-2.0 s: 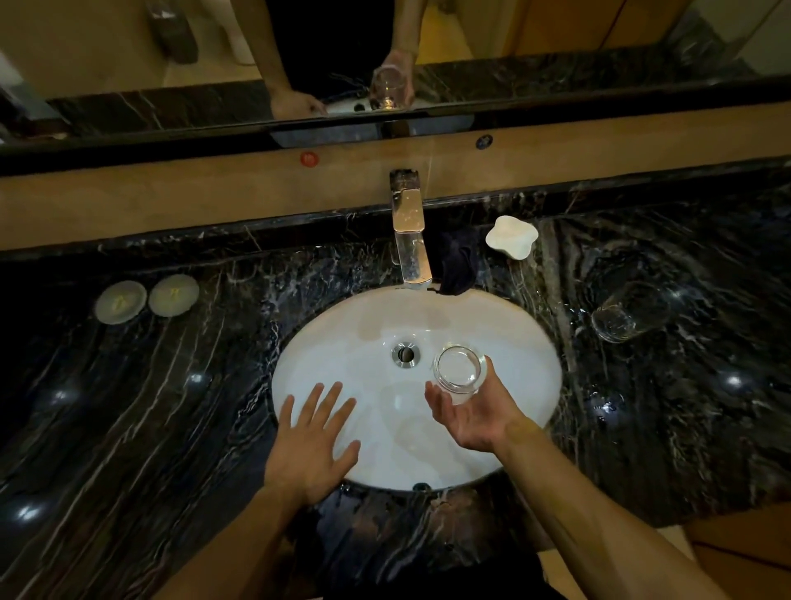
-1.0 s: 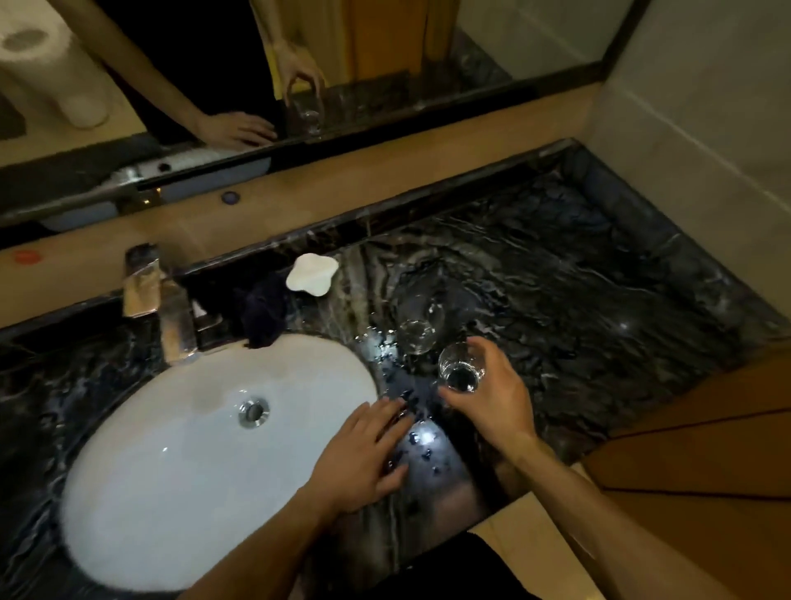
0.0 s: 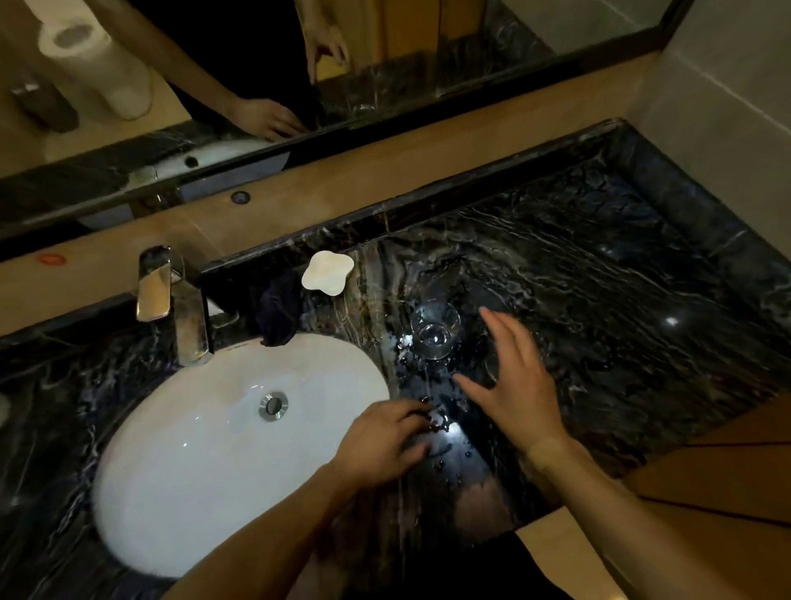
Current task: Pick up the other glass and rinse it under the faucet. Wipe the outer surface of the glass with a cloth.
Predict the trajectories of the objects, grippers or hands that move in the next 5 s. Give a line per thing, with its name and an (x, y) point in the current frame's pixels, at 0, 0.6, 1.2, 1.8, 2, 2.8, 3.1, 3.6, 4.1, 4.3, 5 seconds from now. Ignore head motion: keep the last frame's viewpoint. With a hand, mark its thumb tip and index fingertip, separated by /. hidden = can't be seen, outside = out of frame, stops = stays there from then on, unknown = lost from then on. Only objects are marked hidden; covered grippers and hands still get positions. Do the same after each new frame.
clear drinking glass: (435, 330) (435, 330) (422, 336) (391, 374) (394, 383) (377, 384) (375, 388) (385, 369) (377, 366) (392, 371) (374, 363)
dark navy cloth: (277, 309) (277, 309) (272, 296) (338, 371) (349, 394) (358, 445) (349, 439) (364, 391) (344, 406) (349, 375) (341, 413)
left hand: (430, 443)/(431, 423) (305, 318)/(276, 274) (283, 313)/(273, 285) (343, 400)/(342, 351) (363, 439)/(367, 373) (391, 422)/(380, 414) (380, 427)/(358, 423) (362, 416)/(376, 380) (363, 416)/(359, 399) (332, 423)/(371, 389) (369, 391)/(367, 387)
right hand: (458, 376)/(488, 309) (409, 351)/(462, 296) (396, 362)/(421, 313) (371, 412)/(364, 336) (380, 422)/(361, 344) (379, 395)/(357, 349) (375, 420)/(343, 347) (377, 400)/(357, 328) (377, 409)/(345, 327) (406, 423)/(357, 360) (378, 372)/(365, 323)

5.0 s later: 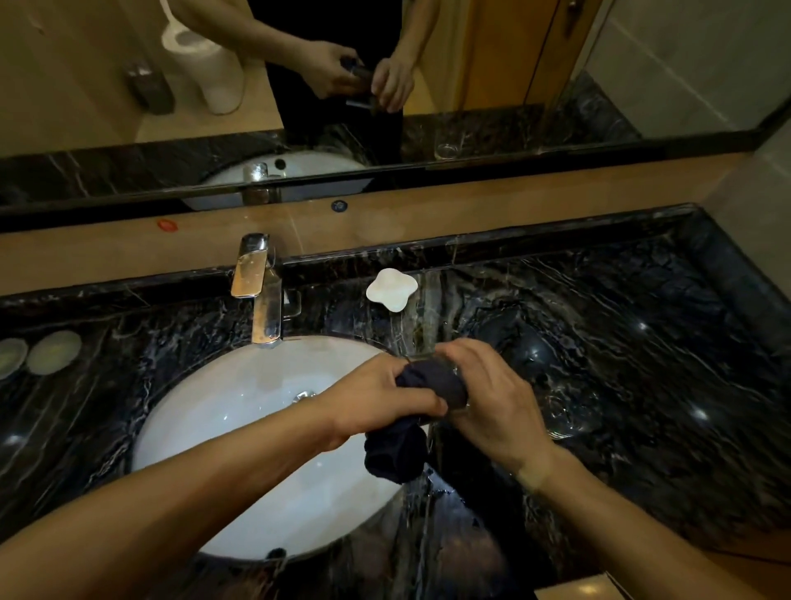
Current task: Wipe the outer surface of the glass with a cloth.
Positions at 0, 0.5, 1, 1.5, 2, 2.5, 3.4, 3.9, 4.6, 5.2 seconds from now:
clear drinking glass: (440, 384) (452, 395) (440, 384) (462, 409) (435, 361) (451, 380) (445, 381) (470, 400) (476, 331) (481, 348)
dark navy cloth: (409, 423) (422, 392) (407, 425) (437, 402) (408, 406) (427, 374) (432, 405) (456, 402) (404, 356) (443, 352)
left hand: (446, 408)/(436, 404) (414, 431)/(448, 410) (443, 417)/(427, 413) (421, 449)/(438, 433) (455, 393)/(432, 384) (413, 420)/(438, 402) (469, 445)/(449, 398) (463, 458)/(450, 418) (409, 302)/(435, 309) (482, 385)/(473, 324)
right hand: (442, 393)/(443, 344) (454, 439)/(430, 379) (444, 385)/(445, 337) (473, 459)/(432, 396) (435, 373)/(438, 317) (449, 427)/(423, 365) (430, 404)/(419, 338) (474, 459)/(423, 364) (438, 351)/(468, 294) (476, 306)/(471, 298)

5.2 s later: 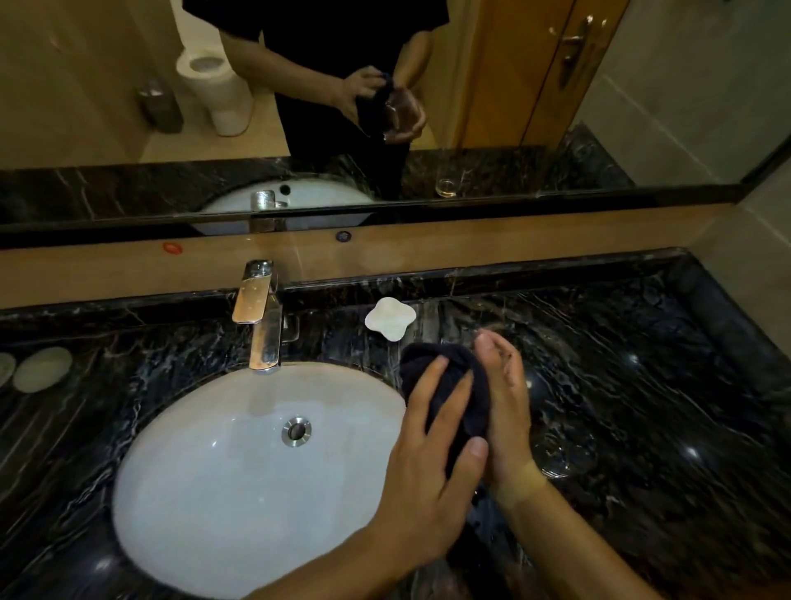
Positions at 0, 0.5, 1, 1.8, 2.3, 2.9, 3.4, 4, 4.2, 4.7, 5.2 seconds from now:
clear drinking glass: (481, 386) (458, 398) (452, 389) (422, 399) (407, 447) (394, 432) (394, 405) (406, 386) (409, 392) (408, 368) (415, 385)
dark navy cloth: (445, 391) (426, 395) (413, 376) (391, 380) (403, 400) (394, 396) (360, 379) (377, 376) (372, 377) (369, 365) (381, 373)
left hand: (483, 427)/(475, 363) (414, 372)/(424, 342) (428, 390)/(413, 342) (377, 369)/(387, 346) (399, 381)/(411, 370) (392, 379)/(395, 372) (347, 362)/(368, 337) (359, 367)/(364, 332) (354, 367)/(366, 331) (361, 359)/(365, 330) (366, 357)/(379, 326)
right hand: (477, 345)/(472, 335) (463, 365)/(458, 353) (453, 344)/(440, 345) (454, 351)/(430, 358) (427, 382)/(389, 403) (406, 386)/(366, 408) (408, 348)/(389, 343) (415, 353)/(415, 343) (420, 352)/(404, 340) (375, 356)/(405, 347) (435, 344)/(410, 338)

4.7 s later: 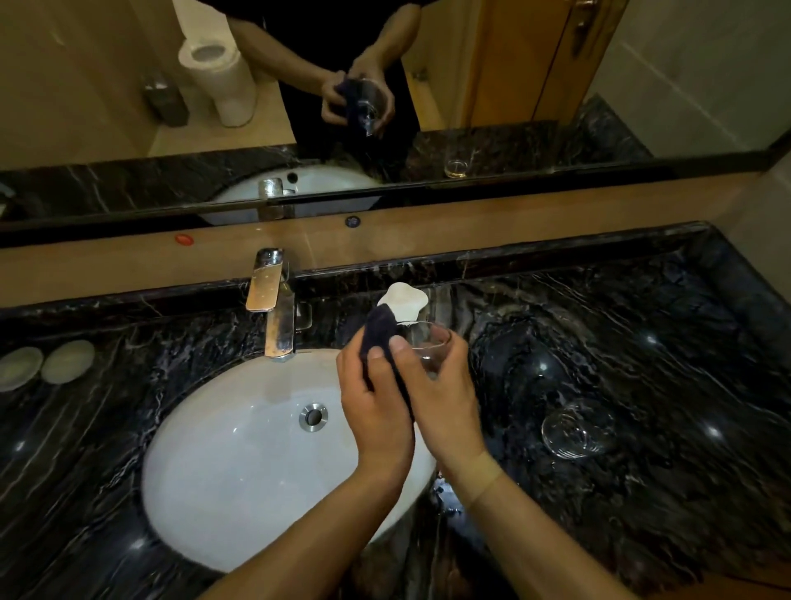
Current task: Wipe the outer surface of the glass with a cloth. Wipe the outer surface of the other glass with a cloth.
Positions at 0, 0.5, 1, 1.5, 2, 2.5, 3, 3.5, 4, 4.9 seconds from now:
clear drinking glass: (423, 350) (430, 367) (444, 368) (437, 344) (433, 370) (441, 362) (442, 363) (497, 334) stops
dark navy cloth: (383, 349) (395, 356) (412, 352) (409, 339) (400, 351) (403, 351) (410, 423) (384, 439) (389, 440) (418, 448)
left hand: (375, 343)/(378, 314) (380, 340)/(392, 309) (409, 353)/(408, 317) (405, 340)/(400, 311) (384, 336)/(397, 311) (395, 333)/(405, 309) (406, 372)/(411, 393) (386, 437)/(391, 423) (392, 439)/(398, 426) (421, 452)/(428, 431)
right hand: (389, 339)/(418, 329) (449, 325)/(423, 321) (441, 321)/(445, 326) (456, 317)/(438, 311) (430, 329)/(416, 318) (401, 340)/(428, 324) (422, 353)/(445, 320) (471, 336)/(513, 313) (472, 345)/(520, 315) (541, 439)/(594, 409)

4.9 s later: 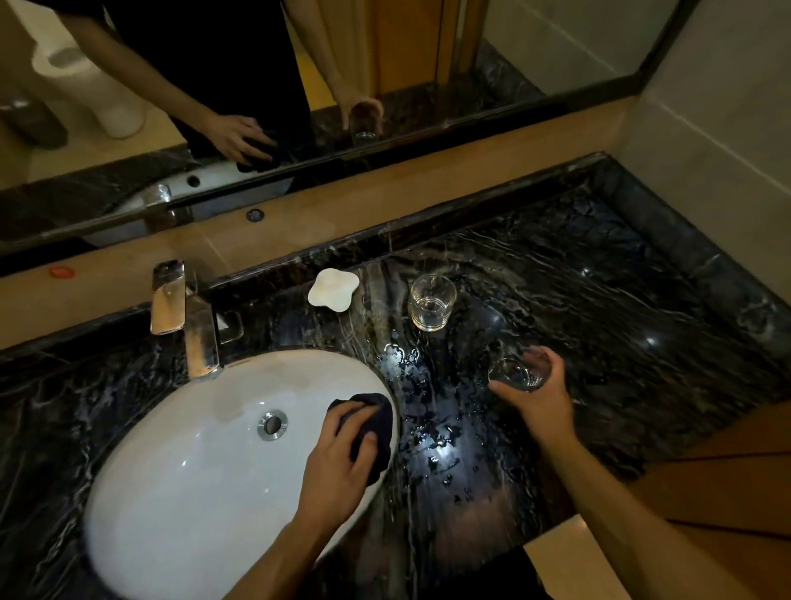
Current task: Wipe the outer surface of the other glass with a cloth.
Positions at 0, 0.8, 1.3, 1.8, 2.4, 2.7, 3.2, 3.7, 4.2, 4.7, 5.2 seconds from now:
clear drinking glass: (519, 367) (474, 394) (467, 387) (432, 421) (407, 425) (411, 453) (397, 369) (399, 373) (400, 403) (386, 370) (394, 406)
dark navy cloth: (370, 429) (445, 407) (442, 405) (430, 445) (407, 443) (404, 468) (375, 400) (393, 395) (378, 431) (377, 387) (376, 431)
left hand: (371, 433)/(378, 410) (465, 440)/(467, 392) (486, 443)/(455, 375) (432, 469)/(446, 417) (411, 475)/(425, 433) (394, 486)/(430, 465) (397, 396)/(398, 370) (404, 414)/(409, 381) (378, 453)/(413, 411) (391, 404)/(391, 380) (381, 450)/(413, 415)
right hand: (488, 388)/(529, 349) (453, 413)/(457, 354) (447, 398)/(446, 348) (422, 436)/(404, 384) (413, 450)/(388, 383) (430, 488)/(387, 437) (417, 420)/(395, 337) (409, 406)/(398, 338) (414, 451)/(384, 392) (396, 404)/(377, 337) (419, 456)/(373, 396)

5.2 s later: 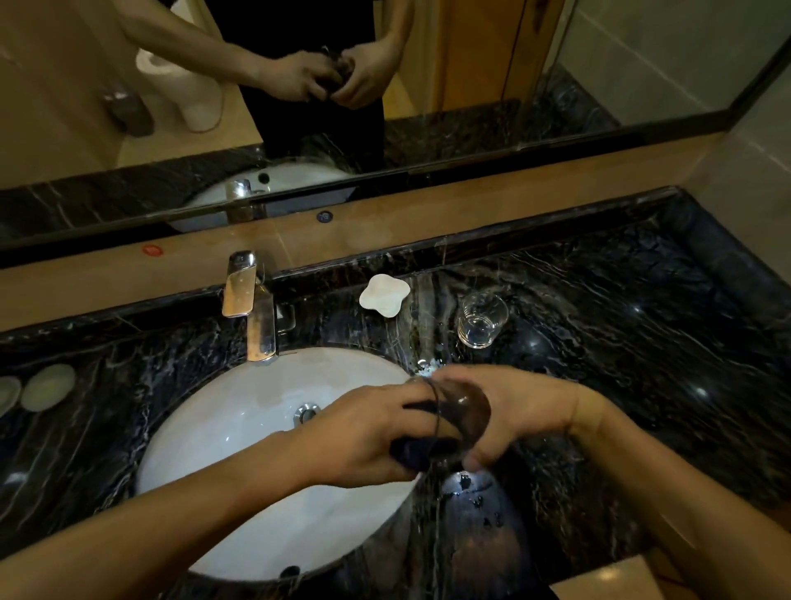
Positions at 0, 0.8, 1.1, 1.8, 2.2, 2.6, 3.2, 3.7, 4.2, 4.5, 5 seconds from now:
clear drinking glass: (454, 418) (452, 403) (455, 406) (460, 394) (447, 371) (440, 372) (429, 366) (481, 466) (453, 401) (484, 463) (482, 335)
dark navy cloth: (424, 439) (434, 426) (429, 425) (442, 408) (422, 385) (424, 383) (416, 381) (454, 508) (444, 420) (454, 501) (401, 323)
left hand: (428, 459)/(462, 429) (407, 460)/(458, 413) (432, 449)/(460, 408) (447, 441)/(449, 407) (433, 411)/(436, 375) (437, 412)/(439, 382) (440, 400)/(438, 369) (442, 482)/(475, 473) (438, 455)/(455, 423) (445, 458)/(471, 473) (426, 341)/(410, 301)
right hand: (465, 471)/(423, 404) (463, 453)/(440, 396) (467, 455)/(425, 384) (467, 447)/(418, 363) (443, 427)/(411, 335) (433, 418)/(415, 333) (427, 405)/(415, 328) (507, 536)/(437, 472) (459, 462)/(408, 366) (505, 537)/(419, 461) (474, 313)/(482, 281)

